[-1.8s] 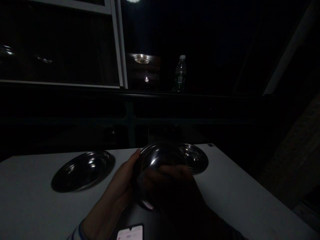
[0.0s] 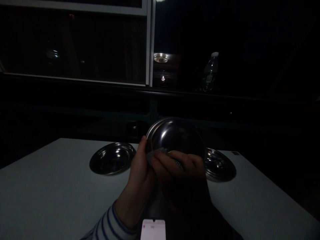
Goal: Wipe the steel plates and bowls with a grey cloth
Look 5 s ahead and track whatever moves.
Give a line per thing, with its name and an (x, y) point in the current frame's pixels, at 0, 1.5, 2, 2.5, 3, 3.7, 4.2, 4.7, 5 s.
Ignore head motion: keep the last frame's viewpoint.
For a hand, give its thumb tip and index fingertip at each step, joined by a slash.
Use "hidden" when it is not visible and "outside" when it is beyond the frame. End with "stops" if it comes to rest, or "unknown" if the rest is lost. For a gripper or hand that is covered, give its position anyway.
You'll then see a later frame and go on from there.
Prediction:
round steel plate: (174, 148) (157, 137) (165, 140) (157, 137) (174, 156) (173, 161) (171, 161) stops
grey cloth: (154, 156) (158, 156) (155, 159) (172, 150) (158, 160) (166, 155) (189, 147) (176, 152) (189, 146)
left hand: (145, 137)/(153, 137) (136, 136)/(144, 133) (136, 136)/(143, 131) (134, 135)/(141, 130) (153, 137)/(159, 144) (160, 139)/(163, 150) (162, 140)/(164, 153) (162, 140)/(164, 153) (160, 139)/(163, 149)
right hand: (156, 171)/(151, 160) (164, 168)/(157, 159) (166, 168)/(159, 159) (174, 162)/(166, 154) (173, 165)/(165, 156) (180, 159)/(172, 150) (185, 154)/(178, 146) (179, 160)/(172, 151) (188, 153)/(182, 144)

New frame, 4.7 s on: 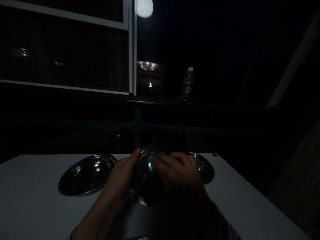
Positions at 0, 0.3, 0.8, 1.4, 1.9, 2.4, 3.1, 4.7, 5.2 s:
round steel plate: (153, 174) (152, 172) (152, 174) (148, 166) (147, 160) (144, 161) (142, 157) (145, 156) (143, 154)
grey cloth: (157, 162) (170, 155) (163, 154) (172, 152) (171, 151) (168, 153) (167, 153) (161, 157) (141, 172)
left hand: (143, 151)/(146, 164) (141, 150)/(145, 160) (136, 149)/(141, 155) (128, 146)/(133, 149) (125, 147)/(127, 144) (124, 147)/(129, 147) (125, 147)/(131, 148) (124, 146)/(126, 145) unknown
right hand: (160, 170)/(153, 162) (168, 162)/(163, 153) (170, 161)/(163, 153) (176, 156)/(170, 147) (176, 157)/(170, 148) (172, 159)/(167, 151) (172, 159)/(167, 152) (162, 167)/(156, 161) (153, 178)/(146, 172)

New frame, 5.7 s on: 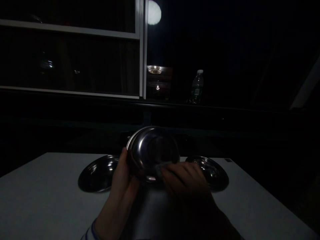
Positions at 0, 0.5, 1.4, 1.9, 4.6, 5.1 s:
round steel plate: (153, 155) (166, 167) (141, 150) (166, 166) hidden (164, 170)
grey cloth: (159, 169) (162, 169) (151, 178) (155, 174) (171, 160) (161, 161)
left hand: (132, 150)/(139, 148) (144, 151)/(152, 159) (117, 146)/(126, 143) (149, 150)/(155, 162) unknown
right hand: (164, 179)/(157, 172) (166, 177)/(161, 170) (156, 183)/(150, 182) (164, 183)/(158, 174) (174, 166)/(170, 159) (167, 173)/(161, 158)

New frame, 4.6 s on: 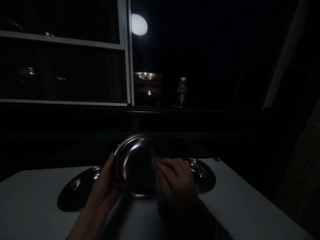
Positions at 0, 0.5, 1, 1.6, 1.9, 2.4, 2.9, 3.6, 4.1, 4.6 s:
round steel plate: hidden (150, 178) (149, 177) (147, 176) (142, 171) (143, 169) (141, 166) (142, 167) (146, 172) (150, 177)
grey cloth: (156, 167) (146, 168) (158, 164) (149, 169) (145, 176) (148, 172) (146, 174) (145, 176) (151, 168) (149, 171)
right hand: (159, 172)/(155, 166) (152, 180)/(146, 165) (158, 174)/(152, 167) (153, 178)/(148, 169) (152, 181)/(146, 175) (152, 179)/(146, 172) (156, 181)/(148, 171) (153, 184)/(145, 176) (159, 176)/(153, 165) (157, 178)/(149, 168)

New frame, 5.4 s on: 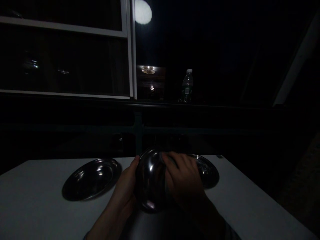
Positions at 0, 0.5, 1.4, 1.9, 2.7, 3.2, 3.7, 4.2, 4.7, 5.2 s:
round steel plate: (157, 179) (155, 177) (157, 175) (147, 164) (144, 162) (147, 168) stops
grey cloth: (162, 159) (148, 172) (146, 173) (140, 176) (151, 166) (153, 166) (142, 178) (160, 163) (152, 167) (163, 161)
left hand: (141, 159)/(146, 163) (141, 157)/(147, 164) (138, 157)/(143, 162) (126, 157)/(132, 156) (124, 156)/(130, 152) (126, 154)/(132, 154) (128, 155)/(135, 157) (130, 155)/(137, 156) (130, 155)/(137, 158) (128, 155)/(135, 155)
right hand: (162, 169)/(157, 158) (153, 178)/(148, 167) (152, 181)/(145, 170) (143, 188)/(136, 178) (158, 177)/(150, 164) (157, 178)/(150, 165) (153, 184)/(146, 171) (162, 174)/(156, 162) (161, 175)/(154, 163) (164, 171)/(159, 160)

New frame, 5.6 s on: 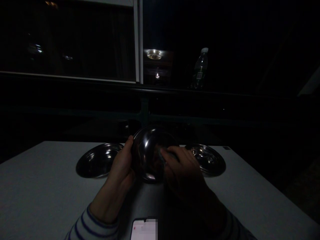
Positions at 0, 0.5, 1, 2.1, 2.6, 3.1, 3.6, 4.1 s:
round steel plate: (154, 154) (155, 154) (154, 153) (161, 157) (156, 148) (155, 145) (161, 149) (158, 146)
grey cloth: (162, 155) (171, 149) (172, 148) (171, 141) (168, 142) (155, 153) (174, 139) (174, 140)
left hand: (135, 139)/(142, 140) (135, 137)/(143, 140) (135, 138)/(142, 140) (143, 141)/(150, 141) (133, 139)/(138, 136) (129, 136)/(138, 134) (137, 138)/(145, 135) (135, 138)/(142, 134)
right hand: (170, 158)/(163, 148) (175, 155)/(168, 144) (175, 155)/(169, 142) (173, 154)/(168, 138) (169, 157)/(164, 142) (162, 168)/(154, 155) (174, 154)/(169, 137) (179, 154)/(178, 132)

